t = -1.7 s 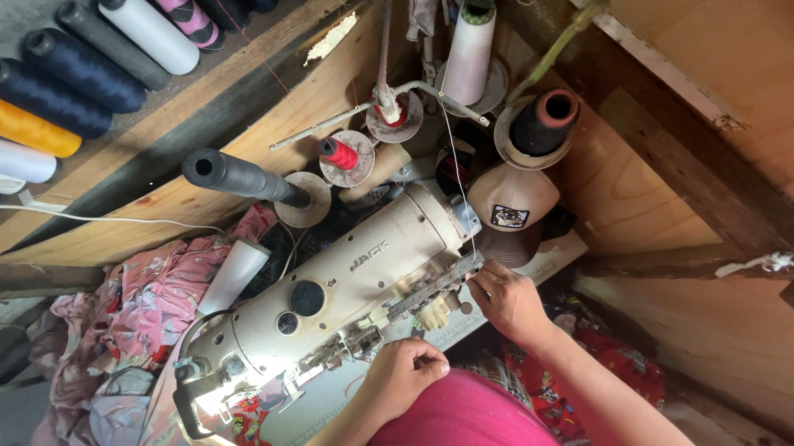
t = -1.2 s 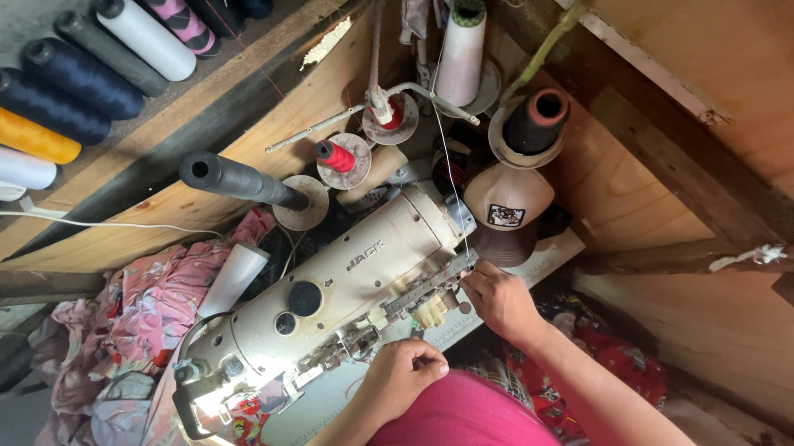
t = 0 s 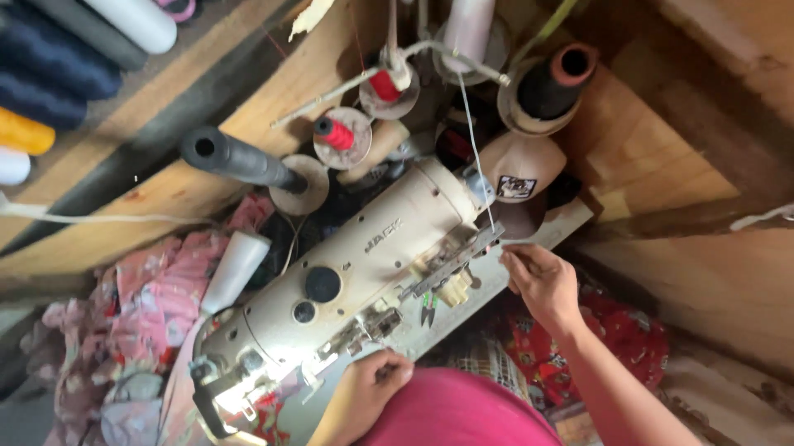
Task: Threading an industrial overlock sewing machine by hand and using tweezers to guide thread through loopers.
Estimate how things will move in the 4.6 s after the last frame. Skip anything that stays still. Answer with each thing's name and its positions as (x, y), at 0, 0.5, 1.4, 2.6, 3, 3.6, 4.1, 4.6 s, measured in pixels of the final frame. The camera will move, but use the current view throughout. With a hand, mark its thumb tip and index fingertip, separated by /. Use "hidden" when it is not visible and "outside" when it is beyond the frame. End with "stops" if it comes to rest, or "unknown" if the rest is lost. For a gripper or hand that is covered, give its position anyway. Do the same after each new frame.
white sewing thread: (486, 198) (469, 199) (458, 201) stops
left hand: (408, 367)/(413, 368) (401, 371)/(407, 365) (425, 341)/(430, 345) (424, 341)/(429, 344) (424, 342)/(428, 343) stops
right hand: (506, 257)/(503, 255) (488, 260)/(486, 242) (486, 250)/(481, 256) (483, 245)/(476, 244) (476, 245)/(471, 252) (479, 252)/(477, 245) (469, 257)/(475, 239) (470, 258)/(477, 236)

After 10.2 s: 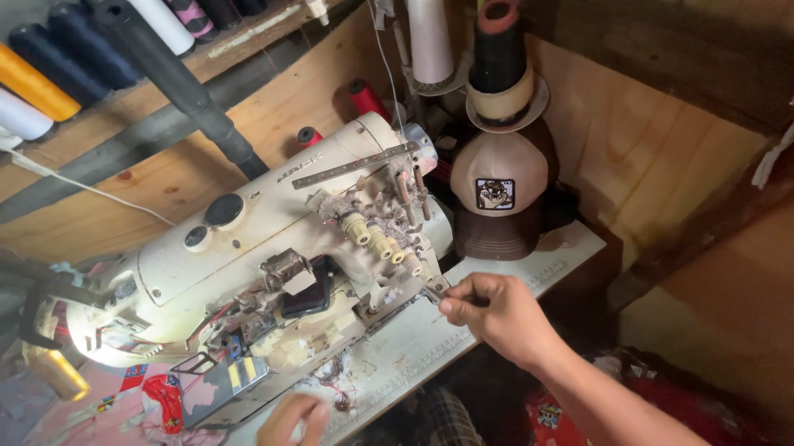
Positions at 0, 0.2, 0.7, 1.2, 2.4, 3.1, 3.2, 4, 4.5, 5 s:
white sewing thread: (402, 130) (402, 130) (402, 130) (399, 136) (405, 136) (407, 136) (410, 137) (407, 137) (383, 156) (381, 154)
green thread snips: (437, 299) (447, 314) (437, 258) (430, 259) (431, 256) (455, 290) (449, 296) (406, 343) (427, 328) (427, 328)
left hand: (324, 399)/(337, 410) (377, 325)/(384, 320) (374, 337)/(380, 332) (399, 342)/(403, 337) (391, 352)/(397, 354) (392, 330)/(410, 334) (390, 308)/(418, 315) (365, 426)/(368, 426) (314, 371)/(332, 366) (306, 385)/(330, 379)
right hand: (437, 304)/(447, 310) (433, 333)/(444, 322) (449, 266)/(457, 265) (447, 265)/(448, 262) (465, 267)/(448, 260) (455, 306)/(457, 295) (452, 352)/(449, 331) (393, 324)/(391, 305) (423, 342)/(436, 329) (394, 330)/(389, 347)

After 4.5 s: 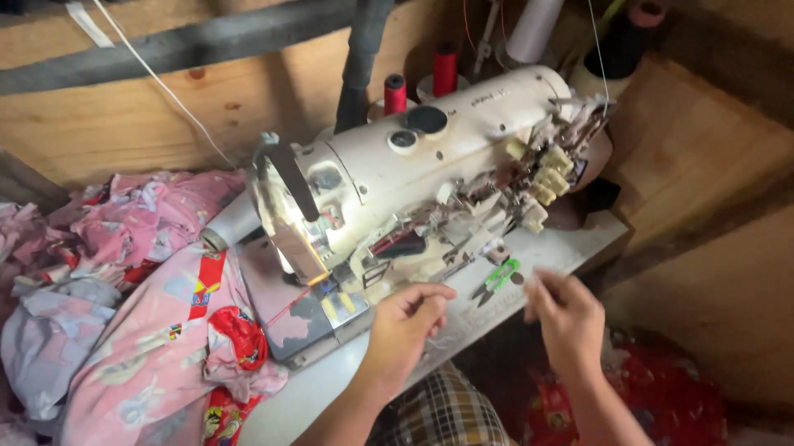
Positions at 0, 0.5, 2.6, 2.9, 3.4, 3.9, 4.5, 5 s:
white sewing thread: (607, 93) (598, 92) hidden (607, 91) (480, 344) (484, 313) (450, 326) (508, 275)
left hand: (440, 301)/(455, 298) (433, 314)/(447, 312) (497, 365)/(518, 321) (488, 377)/(509, 325) (471, 335)/(471, 335) (456, 309)/(431, 339) (441, 317)/(415, 348) (376, 363)/(357, 399)
right hand: (531, 283)/(532, 275) (502, 271)/(488, 289) (759, 427)/(738, 336) (513, 348)/(495, 335) (483, 351)/(479, 360) (502, 329)/(504, 323) (444, 349)/(446, 326) (505, 280)/(507, 277)

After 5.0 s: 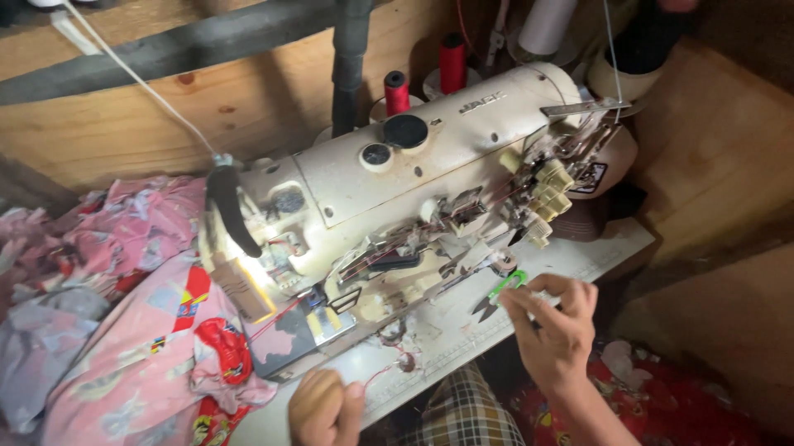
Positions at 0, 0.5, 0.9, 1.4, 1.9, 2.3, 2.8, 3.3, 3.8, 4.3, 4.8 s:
white sewing thread: (502, 292) (526, 234) (529, 234) (528, 235) (528, 231) (514, 224) (510, 239) (466, 301) (455, 372) (494, 363) (591, 261)
left hand: (352, 384)/(333, 420) (317, 380)/(311, 412) (318, 378)/(313, 413) (321, 380)/(313, 415) (320, 381)/(312, 415) (321, 379)/(313, 412) (322, 380)/(313, 413) (325, 381)/(314, 412) stops
right hand: (502, 296)/(504, 293) (541, 229)/(525, 240) (553, 230)/(527, 236) (556, 232)/(528, 236) (550, 227)/(527, 234) (523, 221)/(516, 230) (532, 216)/(509, 231) (457, 305)/(451, 308) outside (465, 400)/(464, 394) (590, 261)/(591, 260)

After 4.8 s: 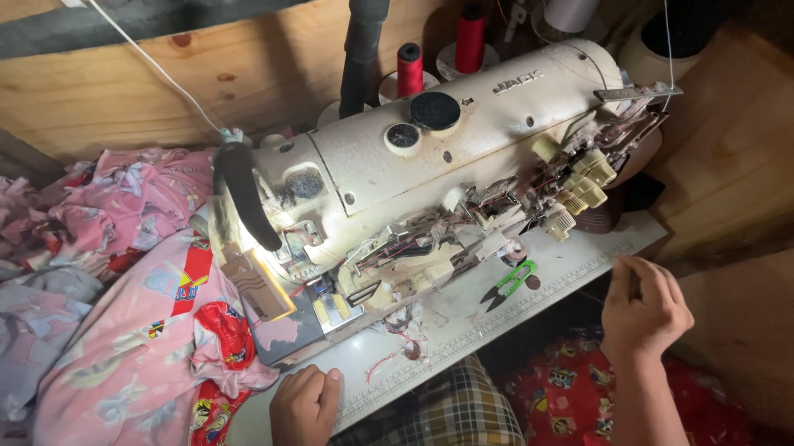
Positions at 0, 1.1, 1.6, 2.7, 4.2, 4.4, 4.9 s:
white sewing thread: (610, 258) (466, 285) (456, 317) (529, 310) (481, 321) (477, 317) (461, 304)
cream hinged looper cover: (406, 280) (406, 280) (406, 280) (405, 289) (364, 349) stops
left hand: (333, 372)/(317, 404) (331, 371)/(315, 403) (343, 379)/(334, 392) (344, 323)/(364, 311) (476, 318)/(475, 313) (467, 309)/(467, 306) (454, 311)/(455, 307)
right hand: (609, 258)/(611, 257) (462, 290)/(462, 289) (461, 317)/(460, 314) (542, 311)/(562, 309) (485, 335)/(486, 310) (482, 323)/(482, 316) (461, 334)/(466, 288)

